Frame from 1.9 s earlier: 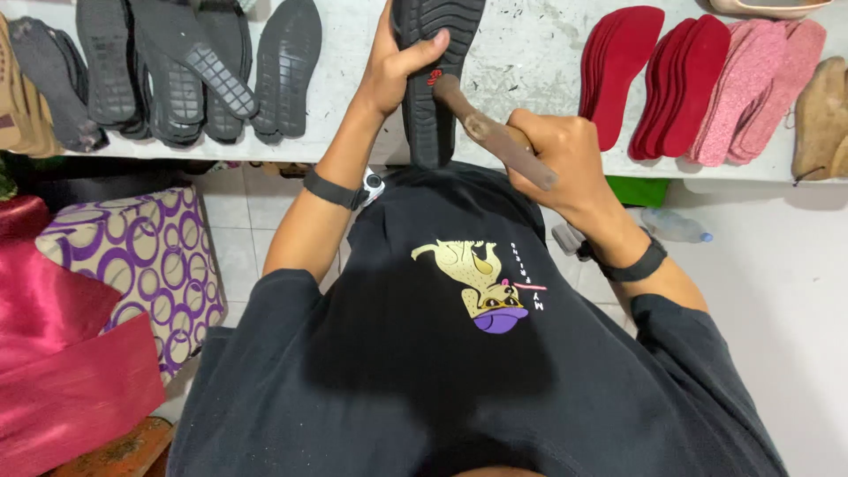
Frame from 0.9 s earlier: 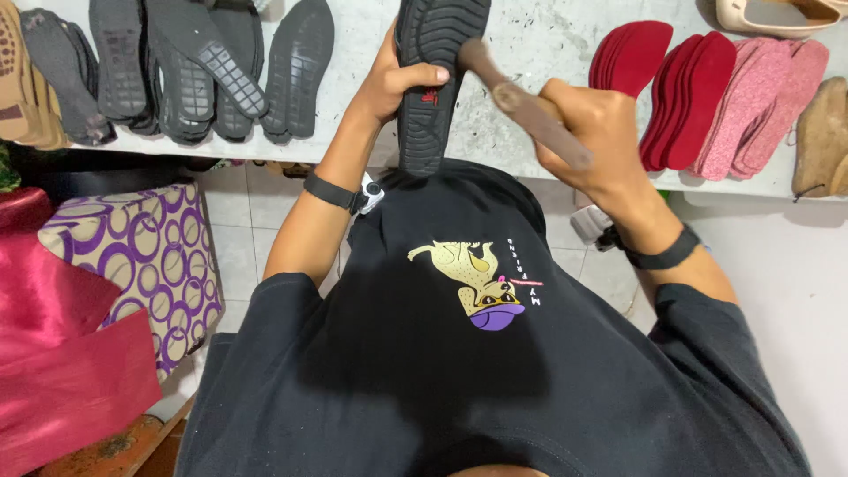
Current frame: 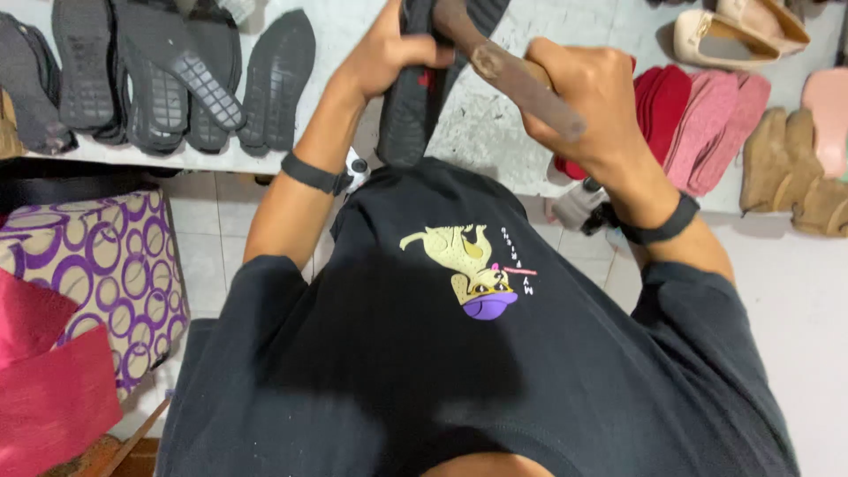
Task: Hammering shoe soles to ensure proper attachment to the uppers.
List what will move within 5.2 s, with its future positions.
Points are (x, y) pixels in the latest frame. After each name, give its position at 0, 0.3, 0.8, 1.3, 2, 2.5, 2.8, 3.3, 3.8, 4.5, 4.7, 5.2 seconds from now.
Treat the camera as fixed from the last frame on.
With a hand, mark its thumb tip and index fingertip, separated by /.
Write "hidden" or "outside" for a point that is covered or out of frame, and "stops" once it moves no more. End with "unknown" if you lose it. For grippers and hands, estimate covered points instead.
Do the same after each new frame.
black shoe with ribbed sole: (427, 56) (428, 67) (428, 46) (419, 37) (418, 25) (413, 48) (417, 52) (413, 50) (418, 38) (429, 26) (426, 22) (387, 10)
wooden-handled hammer: (527, 80) (589, 36) (513, 49) (507, 54) (482, 45) (512, 23) (554, 17) (514, 63) (566, 36) (487, 121) (474, 158) (463, 155)
left hand: (434, 52)/(444, 17) (435, 66)/(444, 15) (429, 46)/(444, 10) (421, 50)/outside (419, 36)/outside (414, 49)/(432, 30) (420, 54)/(437, 11) (415, 45)/(434, 4) (421, 34)/(435, 7) (443, 17)/outside (434, 7)/outside outside
right hand: (523, 65)/(542, 84) (544, 41)/(549, 41) (491, 57)/(507, 53) (493, 52)/(503, 48) (453, 40)/(483, 49) (481, 18)/(503, 23) (506, 13)/(519, 3) (504, 62)/(524, 75) (516, 31)/(533, 21) (482, 113)/(493, 123) (454, 144)/(486, 147) (452, 161)/(485, 159)

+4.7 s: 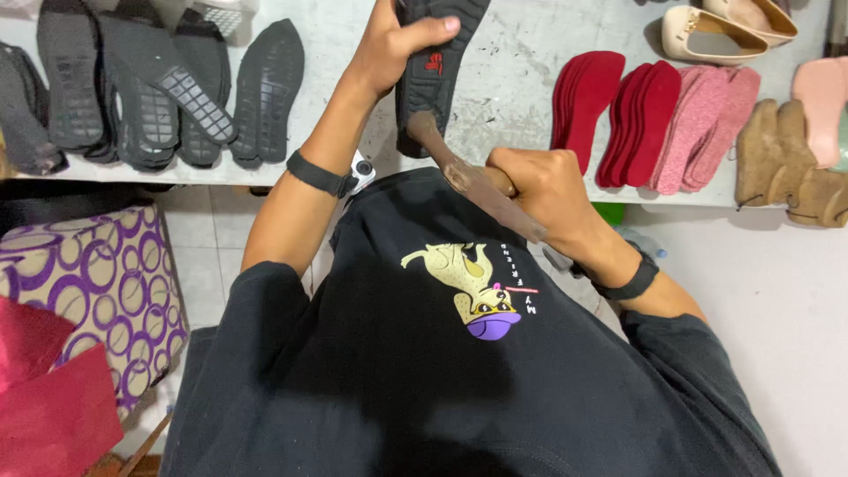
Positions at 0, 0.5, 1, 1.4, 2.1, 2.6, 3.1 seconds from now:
black shoe with ribbed sole: (437, 42) (397, 30) (439, 61) (389, 89) (378, 66) (366, 44) outside
wooden-handled hammer: (490, 183) (480, 180) (566, 110) (560, 46) (454, 34) (463, 39) outside
left hand: (447, 29)/(450, 6) (394, 8)/outside (437, 72)/(457, 25) (390, 108)/(397, 61) (379, 77)/(379, 48) (363, 45)/(375, 25) outside
right hand: (471, 170)/(504, 174) (470, 188)/(504, 186) (535, 105)/(559, 120) (530, 42)/(551, 39) (449, 59)/(462, 38) (454, 58)/(462, 39) (416, 66)/outside

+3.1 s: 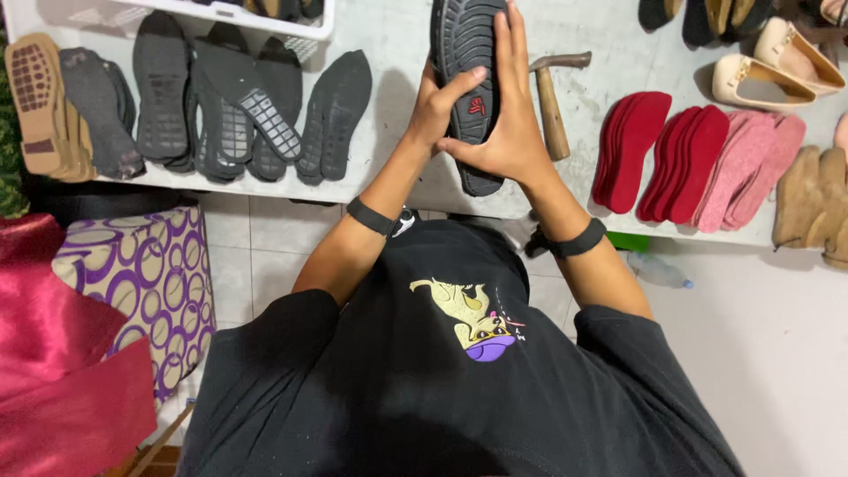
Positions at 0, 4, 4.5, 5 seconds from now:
right hand: (431, 149)/(499, 19) outside outside (79, 149)/(68, 101)

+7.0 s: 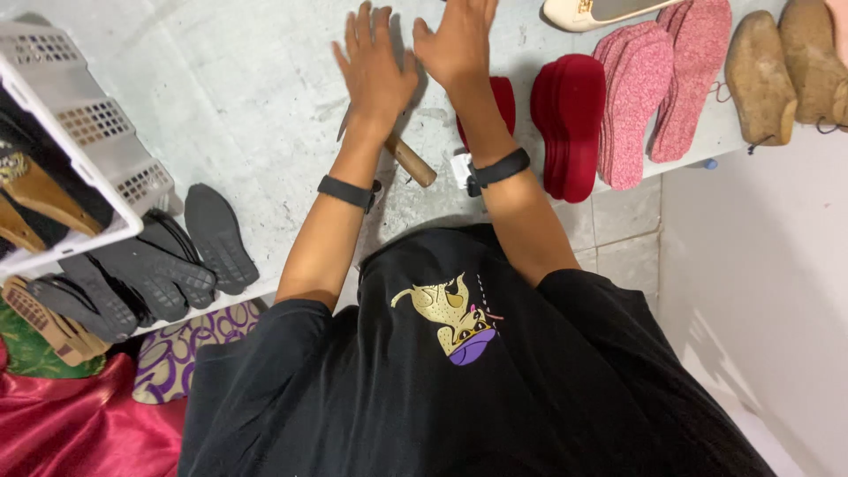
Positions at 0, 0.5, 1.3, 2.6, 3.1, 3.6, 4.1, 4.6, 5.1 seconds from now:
black embroidered shoe on wooden last: hidden (414, 11) (253, 207) (333, 220) (351, 224) (348, 255) (312, 202) stops
black rubber sole with red logo: (220, 236) (220, 236) (220, 236) (220, 236) (220, 236) (220, 236) (220, 236) (254, 242) (260, 285)
left hand: (407, 56)/(381, 9) outside (227, 203)/(249, 190) unknown
right hand: (420, 18)/outside (399, 3)/(418, 19) (291, 267)/(256, 218) (340, 232)/(351, 203) (360, 231)/(361, 206) (329, 257)/(332, 239) (215, 316)/(201, 304) (233, 264)/(201, 253) (218, 315)/(195, 297)

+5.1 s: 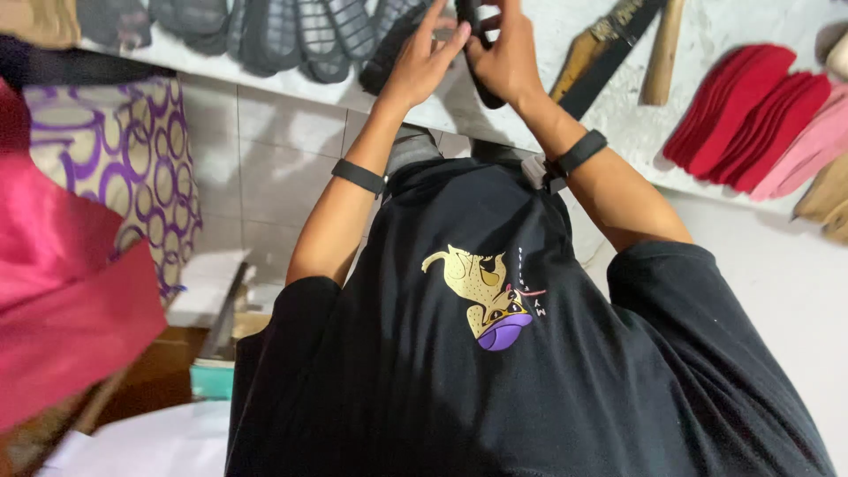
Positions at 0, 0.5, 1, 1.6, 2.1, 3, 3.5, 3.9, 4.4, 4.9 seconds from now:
wooden-handled hammer: (664, 46) (664, 46) (664, 46) (664, 46) (664, 46) (664, 46) (665, 87) (658, 97) (609, 155) (579, 170)
black embroidered shoe on wooden last: (603, 53) (603, 53) (582, 125) (576, 135) (563, 113) (588, 73) (625, 85) (600, 91) (584, 83) (570, 71)
black rubber sole with red logo: (482, 50) (570, 140) (606, 121) (582, 118) (570, 100) (590, 71) (626, 80) (598, 84) (586, 79) (573, 68)
left hand: (463, 34)/outside (560, 89)/(566, 89) (574, 112)/(581, 67) (560, 98)/(555, 54) (554, 65)/(549, 37) outside (634, 57)/(629, 45) (607, 68)/(602, 48) (605, 61)/(604, 40) (598, 44)/(595, 36)
right hand: (470, 36)/outside (554, 127)/(585, 105) (577, 130)/(614, 103) (559, 127)/(615, 89) (539, 104)/(603, 73) (552, 127)/(643, 75) (600, 146)/(671, 89) (645, 129)/(666, 108) (610, 181)/(620, 177) (593, 176)/(605, 177)

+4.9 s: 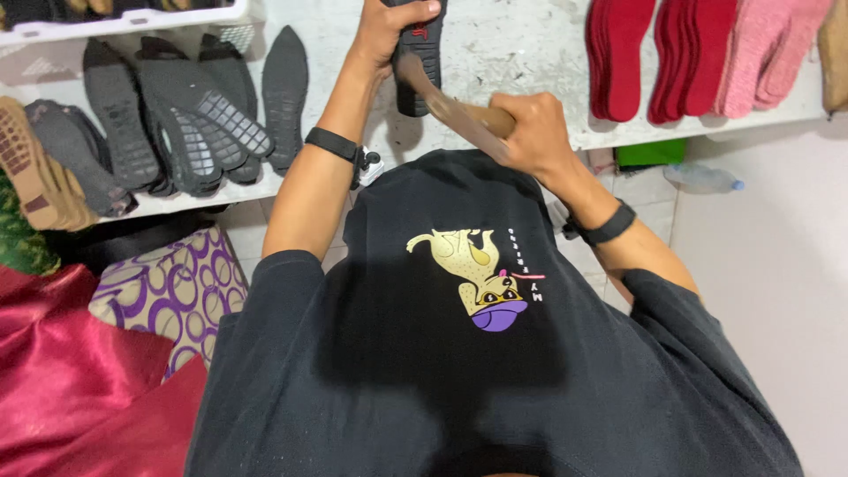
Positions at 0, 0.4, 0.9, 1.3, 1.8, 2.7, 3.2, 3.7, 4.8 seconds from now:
wooden-handled hammer: (474, 119) (474, 122) (487, 137) (491, 117) (500, 127) (497, 127) (535, 67) (516, 62) outside
black embroidered shoe on wooden last: (416, 40) (406, 26) (418, 23) (428, 13) (435, 4) outside (435, 5) (439, 23) (454, 66)
black rubber sole with red logo: (417, 36) (407, 22) (419, 19) (429, 8) outside outside outside (441, 17) (455, 61)
left hand: (433, 6)/(429, 1) outside (437, 6)/outside (450, 23)/outside (458, 24)/outside (455, 18)/outside (453, 25)/outside (458, 40)/outside (473, 78)/(472, 37)
right hand: (482, 117)/(497, 112) (497, 132)/(505, 119) (502, 136)/(516, 126) (511, 125)/(522, 115) (509, 130)/(522, 118) (504, 127)/(517, 117) (545, 87)/(552, 88) (523, 77)/(546, 78) (587, 46)/(595, 22)

